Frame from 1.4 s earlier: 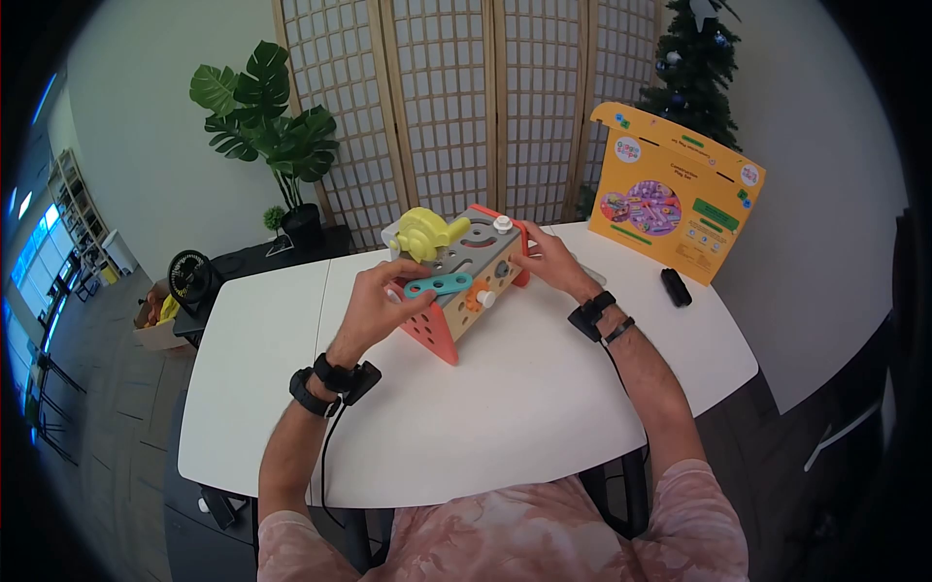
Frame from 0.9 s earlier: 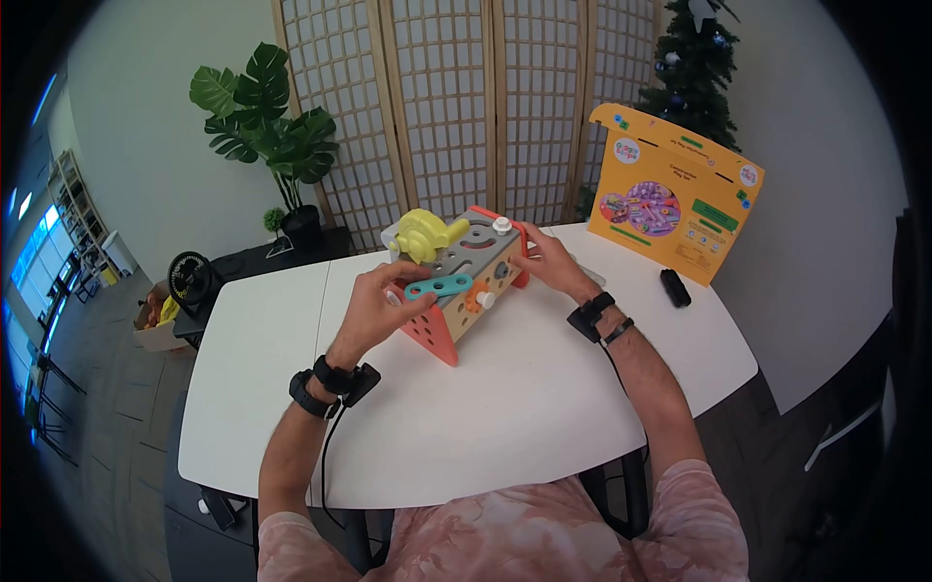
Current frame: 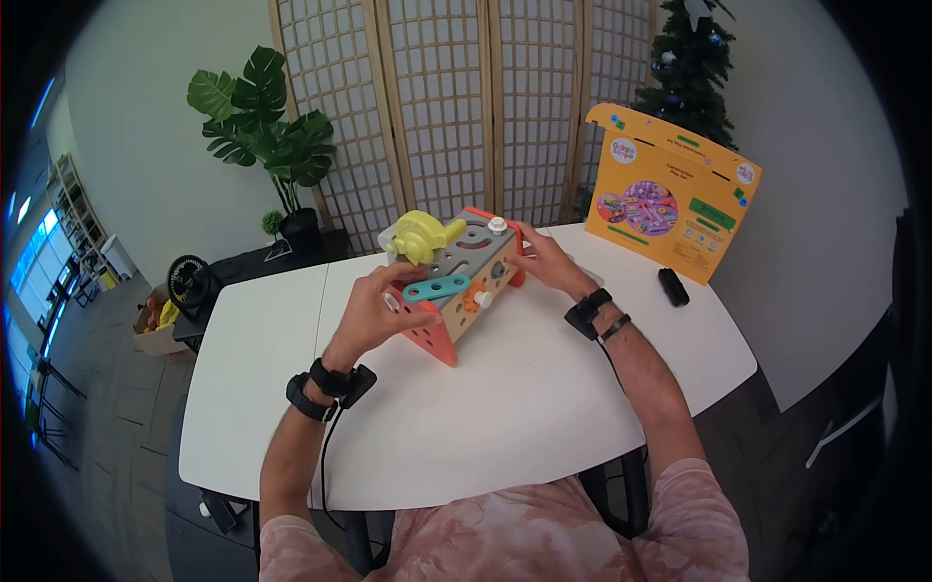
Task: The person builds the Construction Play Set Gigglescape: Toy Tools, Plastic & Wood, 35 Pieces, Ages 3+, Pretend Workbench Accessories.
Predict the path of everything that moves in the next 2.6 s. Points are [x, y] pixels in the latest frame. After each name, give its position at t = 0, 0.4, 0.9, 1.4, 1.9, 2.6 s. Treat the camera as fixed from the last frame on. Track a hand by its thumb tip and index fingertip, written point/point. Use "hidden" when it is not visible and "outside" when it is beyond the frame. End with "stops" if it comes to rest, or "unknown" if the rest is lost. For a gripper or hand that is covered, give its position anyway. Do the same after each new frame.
small gray toy nut: hidden hidden [602, 295] [598, 300] [488, 325] [479, 326]
left hand: [436, 318]/[424, 270] [398, 306]/[387, 272] [336, 304]/[332, 297] [341, 307]/[339, 304] [375, 326]/[366, 309] [377, 356]/[367, 336]
right hand: [506, 255]/[506, 221] [550, 238]/[547, 224] [601, 270]/[593, 267] [597, 294]/[595, 291] [499, 326]/[494, 327] [575, 272]/[568, 266]

